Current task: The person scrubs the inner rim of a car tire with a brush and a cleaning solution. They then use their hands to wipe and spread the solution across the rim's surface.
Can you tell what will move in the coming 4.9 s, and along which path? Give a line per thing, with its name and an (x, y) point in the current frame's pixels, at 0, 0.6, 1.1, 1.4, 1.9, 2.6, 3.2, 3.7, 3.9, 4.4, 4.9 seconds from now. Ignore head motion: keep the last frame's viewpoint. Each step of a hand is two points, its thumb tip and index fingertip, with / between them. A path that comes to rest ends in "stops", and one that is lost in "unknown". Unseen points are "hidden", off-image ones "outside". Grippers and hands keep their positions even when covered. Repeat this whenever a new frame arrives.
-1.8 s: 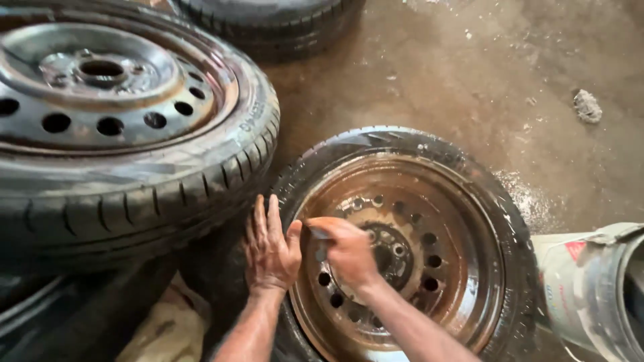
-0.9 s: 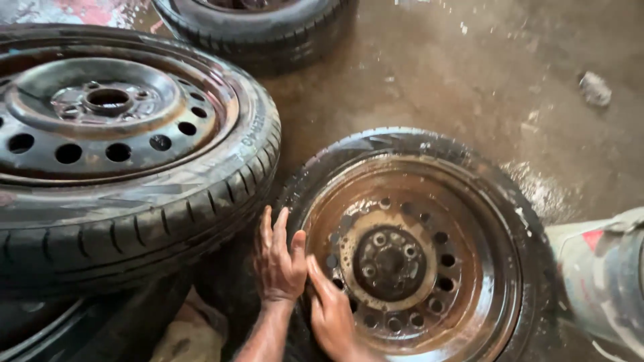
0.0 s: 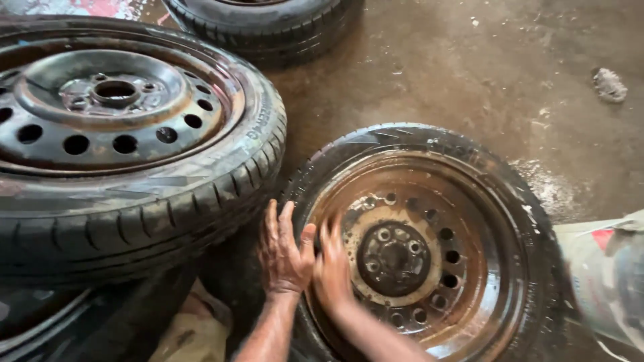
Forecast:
small dark scrubbing pad: hidden hidden (370, 176) (374, 175) (383, 174) (368, 178) (357, 182) (364, 176) (368, 174) hidden hidden
left hand: (312, 225)/(290, 202) (307, 224)/(284, 201) (305, 225)/(284, 203) (306, 224)/(285, 202) (308, 224)/(287, 202) (306, 223)/(287, 201) (304, 221)/(287, 200) (302, 221)/(288, 201) (299, 222)/(284, 202) (303, 220)/(286, 201) (312, 223)/(294, 203)
right hand: (330, 242)/(333, 210) (358, 203)/(380, 179) (346, 188)/(352, 176) (352, 195)/(367, 176) (357, 186)/(375, 167) (345, 211)/(350, 184) (344, 207)/(356, 184) (330, 249)/(330, 218) (355, 197)/(373, 180) (345, 252)/(352, 223) (329, 271)/(330, 236)

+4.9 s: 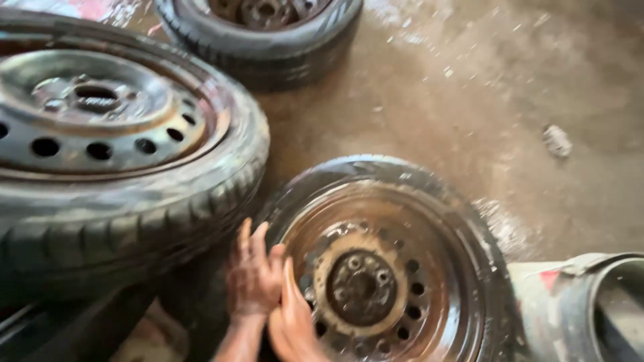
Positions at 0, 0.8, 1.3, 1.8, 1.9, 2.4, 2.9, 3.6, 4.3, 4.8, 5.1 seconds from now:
small dark scrubbing pad: hidden hidden hidden hidden hidden hidden hidden outside (582, 227) (516, 183) (615, 303)
left hand: (282, 245)/(265, 224) (278, 239)/(258, 220) (294, 246)/(258, 221) (292, 244)/(254, 218) (292, 244)/(253, 218) (296, 244)/(256, 218) (296, 243)/(259, 218) (296, 245)/(260, 223) (290, 245)/(253, 221) stops
right hand: (294, 296)/(298, 260) (364, 202)/(370, 191) (382, 197)/(381, 190) (391, 200)/(397, 189) (383, 192)/(389, 184) (365, 196)/(372, 187) (357, 198)/(350, 188) outside (638, 245)/(617, 237) (538, 185)/(539, 167) (605, 268)/(612, 269)

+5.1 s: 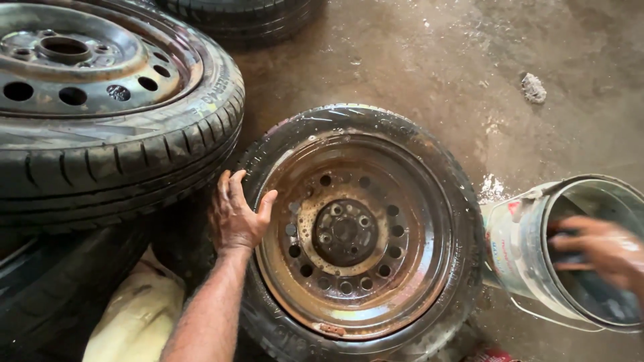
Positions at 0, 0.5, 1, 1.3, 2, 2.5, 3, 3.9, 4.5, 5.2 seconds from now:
small dark scrubbing pad: (565, 247) hidden hidden hidden (385, 298) (381, 296) (362, 262) hidden hidden hidden
right hand: (559, 217)/(565, 218) (578, 190)/(580, 201) (416, 221)/(400, 215) (397, 278)/(394, 276) (394, 286)/(383, 283) (393, 285)/(381, 280) (371, 269)/(357, 266) (426, 254)/(399, 256) (426, 245)/(410, 244) (431, 230)/(412, 230)

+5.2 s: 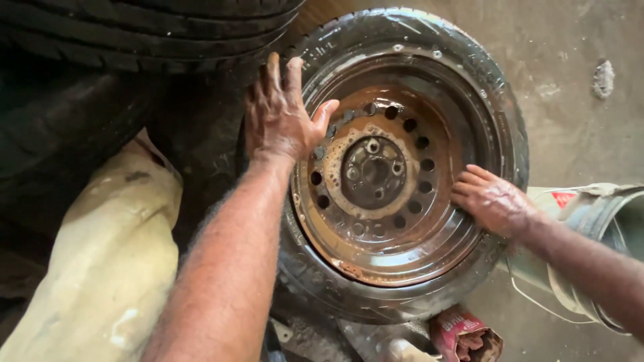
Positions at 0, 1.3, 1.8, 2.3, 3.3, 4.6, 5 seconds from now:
small dark scrubbing pad: hidden (416, 235) (425, 153) hidden hidden hidden (453, 144)
left hand: (333, 105)/(294, 58) (391, 213)/(409, 155) (437, 163)/(432, 165) (459, 170)/(451, 149) (452, 180)/(448, 158) (450, 175)/(446, 151) (454, 167)/(447, 140)
right hand: (460, 221)/(440, 213) (407, 238)/(400, 232) (479, 174)/(494, 160) (491, 143)/(521, 126) (491, 145)/(523, 129) (489, 141)/(521, 121) (487, 143)/(520, 124)

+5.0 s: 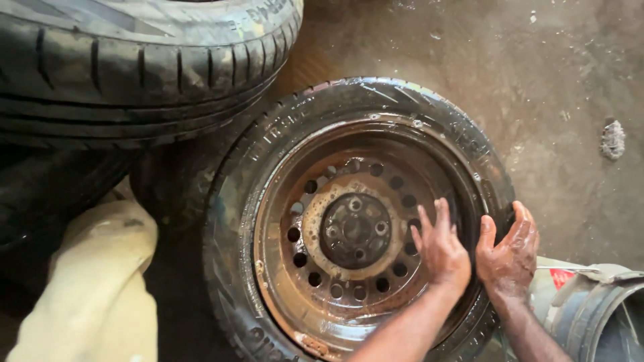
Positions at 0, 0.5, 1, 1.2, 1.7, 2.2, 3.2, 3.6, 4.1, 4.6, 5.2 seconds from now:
small dark scrubbing pad: (452, 213) (447, 223) (448, 269) (447, 225) (396, 160) (430, 166) (394, 160) (398, 164) (401, 160) (450, 200) (447, 188)
left hand: (453, 238)/(446, 208) (442, 245)/(440, 218) (441, 273)/(438, 243) (446, 256)/(440, 226) (408, 187)/(391, 160) (442, 186)/(418, 154) (412, 183)/(388, 161) (419, 174)/(385, 156) (422, 173)/(391, 157) (447, 203)/(414, 181) (445, 200)/(418, 177)
right hand: (487, 217)/(522, 201) (484, 218)/(517, 204) (483, 218)/(516, 204) (482, 222)/(515, 208) (482, 225)/(515, 212) (482, 226)/(516, 211) (483, 224)/(516, 209) (482, 225)/(516, 211) (484, 223)/(519, 209) (485, 223)/(519, 210) (484, 230)/(520, 216)

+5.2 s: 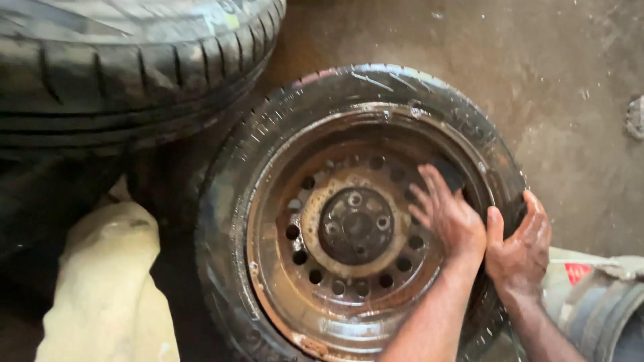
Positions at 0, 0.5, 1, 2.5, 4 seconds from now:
small dark scrubbing pad: (450, 178) (455, 189) (403, 151) (443, 228) (473, 218)
left hand: (449, 190)/(418, 168) (446, 179)/(416, 157) (434, 168)/(403, 149) (440, 229)/(433, 194) (457, 234)/(447, 195)

